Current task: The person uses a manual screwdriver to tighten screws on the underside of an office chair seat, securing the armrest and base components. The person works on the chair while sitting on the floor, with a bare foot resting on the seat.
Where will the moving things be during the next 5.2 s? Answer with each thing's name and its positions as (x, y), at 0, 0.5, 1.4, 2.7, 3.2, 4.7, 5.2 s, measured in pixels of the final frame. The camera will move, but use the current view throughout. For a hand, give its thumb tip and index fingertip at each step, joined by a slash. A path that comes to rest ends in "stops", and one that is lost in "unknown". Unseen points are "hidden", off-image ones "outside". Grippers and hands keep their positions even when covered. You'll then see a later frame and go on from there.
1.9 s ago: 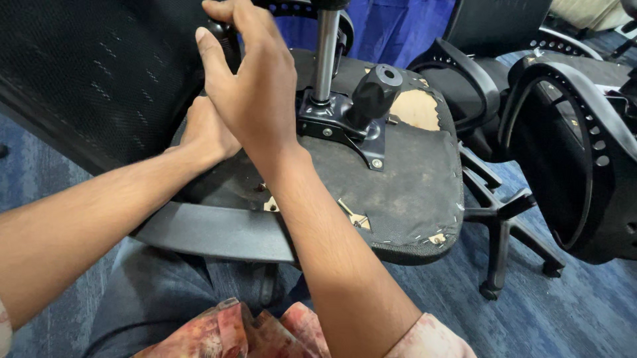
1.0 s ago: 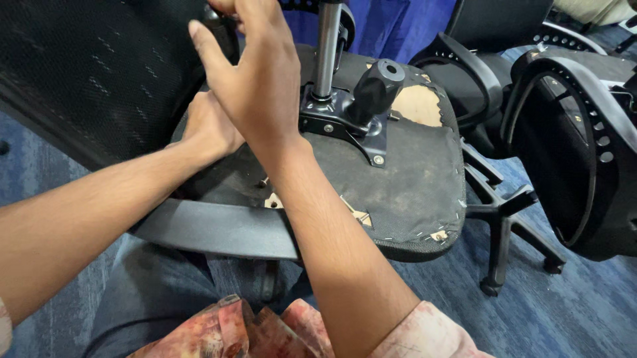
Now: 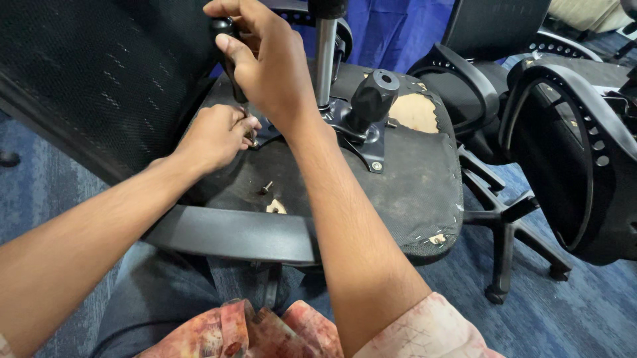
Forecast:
black-handled screwdriver: (235, 80) (236, 81) (227, 58) (226, 85) (224, 51) (277, 136) (267, 130)
long metal screw: (267, 188) (267, 188) (267, 188) (267, 188) (267, 188) (275, 203) hidden
left hand: (255, 120)/(255, 131) (253, 119)/(252, 132) (241, 125)/(240, 128) (250, 122)/(252, 135) (251, 130)/(246, 128) (264, 203)/(268, 200) (253, 206)/(271, 196)
right hand: (223, 40)/(214, 8) (222, 37)/(218, 7) (200, 44)/(210, 12) (200, 41)/(206, 13) (197, 47)/(214, 23) (250, 82)/(266, 58) (258, 72)/(268, 49)

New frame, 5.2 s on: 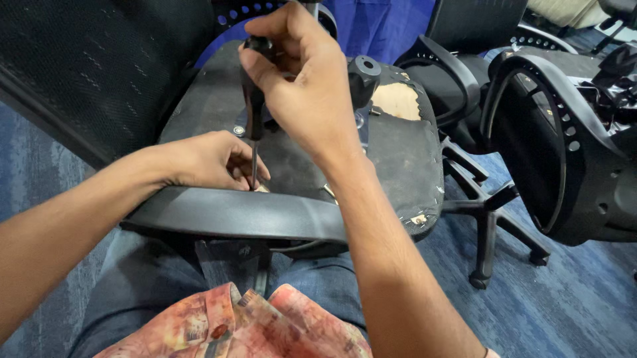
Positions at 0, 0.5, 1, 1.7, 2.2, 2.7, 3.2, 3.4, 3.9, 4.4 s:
black-handled screwdriver: (255, 112) (253, 122) (257, 124) (264, 125) (261, 125) (260, 126) (260, 86) (251, 128) (247, 136) (246, 138)
left hand: (244, 193)/(262, 183) (258, 200)/(262, 188) (260, 199)/(259, 190) (258, 198)/(261, 189) (257, 194)/(264, 186) (261, 196)/(262, 187) (262, 201)/(260, 188) stops
right hand: (246, 55)/(255, 32) (225, 70)/(242, 42) (222, 69)/(247, 44) (237, 63)/(267, 51) (230, 63)/(262, 52) (226, 70)/(260, 53) (240, 76)/(259, 56) (233, 85)/(238, 50) (214, 101)/(228, 70) (208, 102)/(225, 66)

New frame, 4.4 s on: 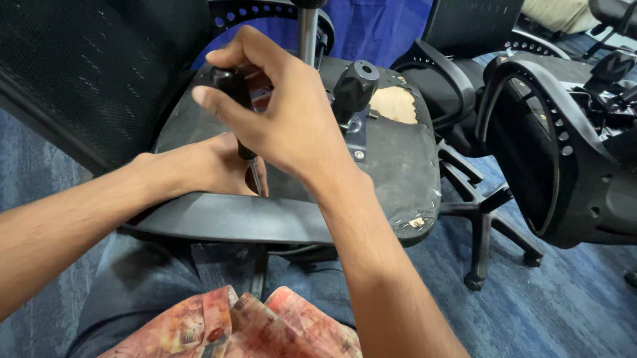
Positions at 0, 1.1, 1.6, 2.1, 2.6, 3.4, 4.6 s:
black-handled screwdriver: (244, 137) (235, 135) (239, 134) (244, 144) (246, 146) stops
right hand: (206, 101)/(223, 65) (220, 96)/(212, 72) (216, 87)/(225, 72) (208, 85)/(221, 75) (206, 97)/(226, 80) (211, 92)/(234, 72) (208, 88)/(227, 79)

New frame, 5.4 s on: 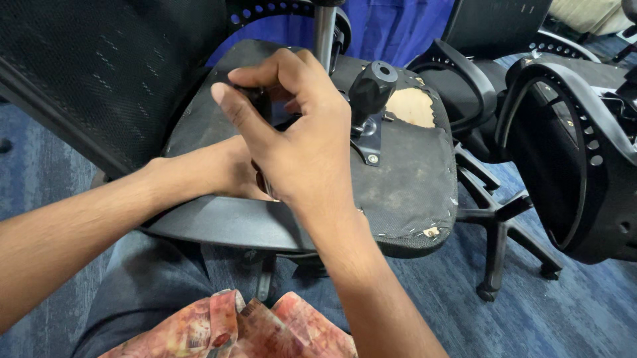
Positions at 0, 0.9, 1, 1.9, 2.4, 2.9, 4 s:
black-handled screwdriver: (259, 117) (262, 154) (262, 152) (267, 150) (262, 144) (256, 110) (271, 152)
left hand: (279, 199)/(288, 173) (273, 201)/(281, 182) (275, 196)/(278, 181) (276, 197)/(278, 185) (272, 189)/(267, 184) (277, 197)/(286, 179) (276, 198)/(279, 188)
right hand: (228, 96)/(244, 86) (244, 83)/(249, 72) (247, 87)/(251, 76) (241, 85)/(260, 82) (250, 79)/(253, 70) (226, 90)/(236, 70) (248, 80)/(265, 76)

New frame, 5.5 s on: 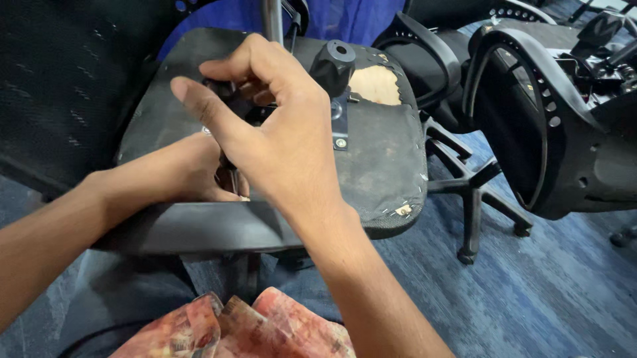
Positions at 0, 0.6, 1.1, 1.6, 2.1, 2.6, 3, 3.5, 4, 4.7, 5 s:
black-handled screwdriver: (227, 124) (231, 104) (216, 107) (220, 107) (216, 111) (219, 110) (226, 129) (217, 130) (196, 95) (204, 103) (207, 106)
left hand: (246, 203)/(243, 187) (232, 201)/(232, 189) (245, 198)/(259, 164) (216, 183)/(194, 180) (238, 195)/(205, 204) (245, 165)/(217, 176) (237, 158)/(213, 174) (232, 178)/(216, 165) (251, 177)/(268, 133) (245, 176)/(264, 133) (246, 172)/(263, 131)
right hand: (189, 91)/(213, 79) (197, 89)/(216, 83) (171, 98)/(199, 86) (176, 102)/(202, 94) (170, 100)/(198, 100) (183, 92)/(204, 90) (198, 78)/(214, 75) (187, 82)/(204, 69) (160, 94)/(171, 65) (152, 95)/(173, 82) (163, 114)/(175, 96)

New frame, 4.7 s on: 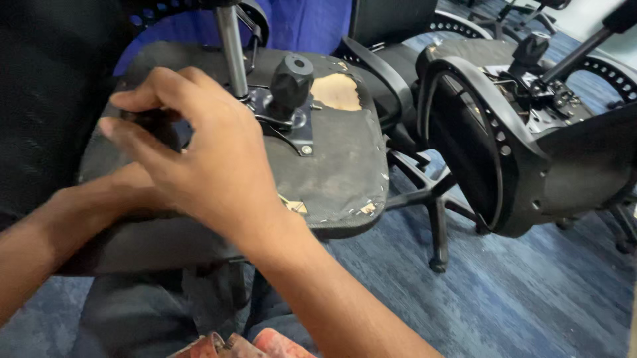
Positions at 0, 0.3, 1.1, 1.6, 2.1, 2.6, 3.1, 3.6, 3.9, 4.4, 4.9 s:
black-handled screwdriver: (162, 131) (165, 135) (204, 123) (178, 132) (174, 137) (176, 144) (175, 131) (172, 133) (168, 140) (169, 136) (160, 128)
left hand: (212, 197)/(230, 153) (212, 193)/(229, 150) (303, 240)/(326, 198) (306, 235)/(328, 196) (261, 220)/(276, 182) (225, 192)/(237, 158) (218, 208)/(229, 177) (226, 206)/(237, 177) (222, 199)/(233, 173) (214, 199)/(227, 166) (198, 195)/(209, 176)
right hand: (105, 127)/(128, 112) (117, 145)/(130, 126) (133, 129)/(148, 109) (131, 134)/(144, 112) (122, 144)/(136, 122) (127, 143)/(141, 123) (137, 137)/(145, 115) (138, 135)/(144, 103) (130, 135)/(137, 112) (133, 121)/(150, 99) (116, 119)/(131, 102)

